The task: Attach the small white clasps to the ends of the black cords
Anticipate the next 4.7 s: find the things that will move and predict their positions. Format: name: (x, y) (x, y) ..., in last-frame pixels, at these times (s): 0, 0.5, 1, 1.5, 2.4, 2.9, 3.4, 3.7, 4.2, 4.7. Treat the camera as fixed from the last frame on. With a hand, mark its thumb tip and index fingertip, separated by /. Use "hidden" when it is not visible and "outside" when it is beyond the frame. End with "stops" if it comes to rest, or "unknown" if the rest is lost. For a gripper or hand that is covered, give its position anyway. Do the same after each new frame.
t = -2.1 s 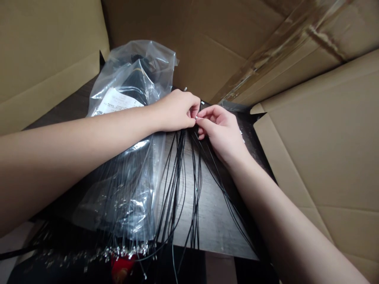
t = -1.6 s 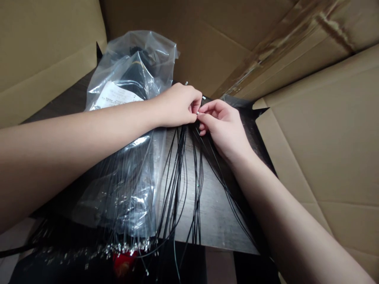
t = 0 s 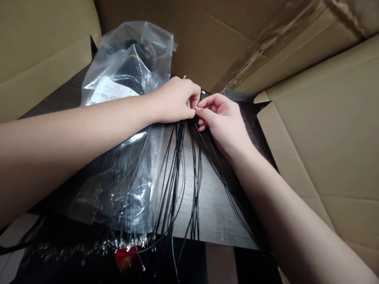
small white clasp: (197, 108) (197, 108) (196, 111) (198, 106) (206, 97) (205, 99) (203, 100) (203, 99) (204, 100) (205, 97)
bunch of thin black cords: (172, 178) (173, 178) (175, 177) (168, 175) (167, 166) (166, 168) stops
thin black cord: (224, 181) (225, 182) (224, 180) (223, 182) (214, 177) (214, 178) (216, 178) (218, 176) stops
left hand: (190, 113)/(194, 112) (191, 114)/(194, 112) (191, 115)/(194, 115) (195, 112)/(195, 110) (205, 103)/(197, 104) (203, 105)/(196, 105) (204, 106)/(194, 106) (204, 109)/(196, 111) (199, 105)/(196, 108) (202, 102)/(196, 104)
right hand: (193, 110)/(199, 108) (193, 111)/(199, 109) (195, 112)/(199, 110) (195, 108)/(201, 105) (205, 97)/(206, 94) (202, 103)/(204, 98) (201, 104)/(204, 100) (203, 100)/(206, 97) (202, 102)/(207, 99) (202, 99)/(207, 96)

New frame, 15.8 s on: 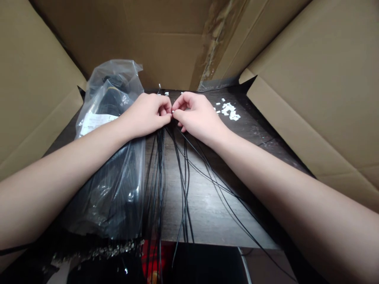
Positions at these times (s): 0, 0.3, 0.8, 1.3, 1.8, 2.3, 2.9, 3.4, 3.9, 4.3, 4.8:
bunch of thin black cords: (158, 181) (158, 182) (159, 182) (160, 183) (161, 183) (162, 182) (167, 183) (162, 184) stops

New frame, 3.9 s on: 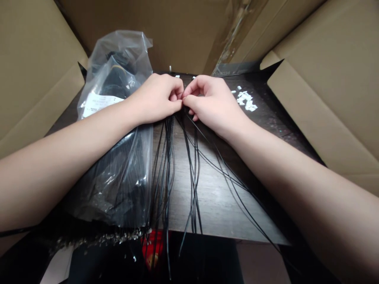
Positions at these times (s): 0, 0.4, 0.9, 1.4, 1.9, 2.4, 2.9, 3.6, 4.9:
small white clasp: (182, 99) (182, 100) (183, 101) (183, 102) (183, 105) (182, 104) (183, 100) (186, 94) (185, 89)
bunch of thin black cords: (165, 174) (164, 174) (165, 173) (168, 174) (170, 174) (171, 172) (167, 172) (165, 166) (164, 157)
thin black cord: (223, 169) (224, 170) (225, 169) (226, 168) (227, 169) (223, 165) (222, 166) (221, 163) (217, 155)
left hand: (177, 104)/(180, 106) (178, 104)/(179, 106) (177, 104)/(178, 107) (178, 105)/(179, 108) (179, 107)/(181, 110) (179, 106)/(181, 112) (178, 105)/(182, 107) (184, 99)/(183, 101) (182, 91)/(182, 96)
right hand: (181, 101)/(184, 99) (181, 100)/(186, 98) (184, 102)/(186, 101) (183, 101)/(185, 102) (188, 105)/(185, 104) (186, 107)/(182, 105) (183, 101)/(183, 100) (179, 94)/(184, 92) (181, 89)/(183, 90)

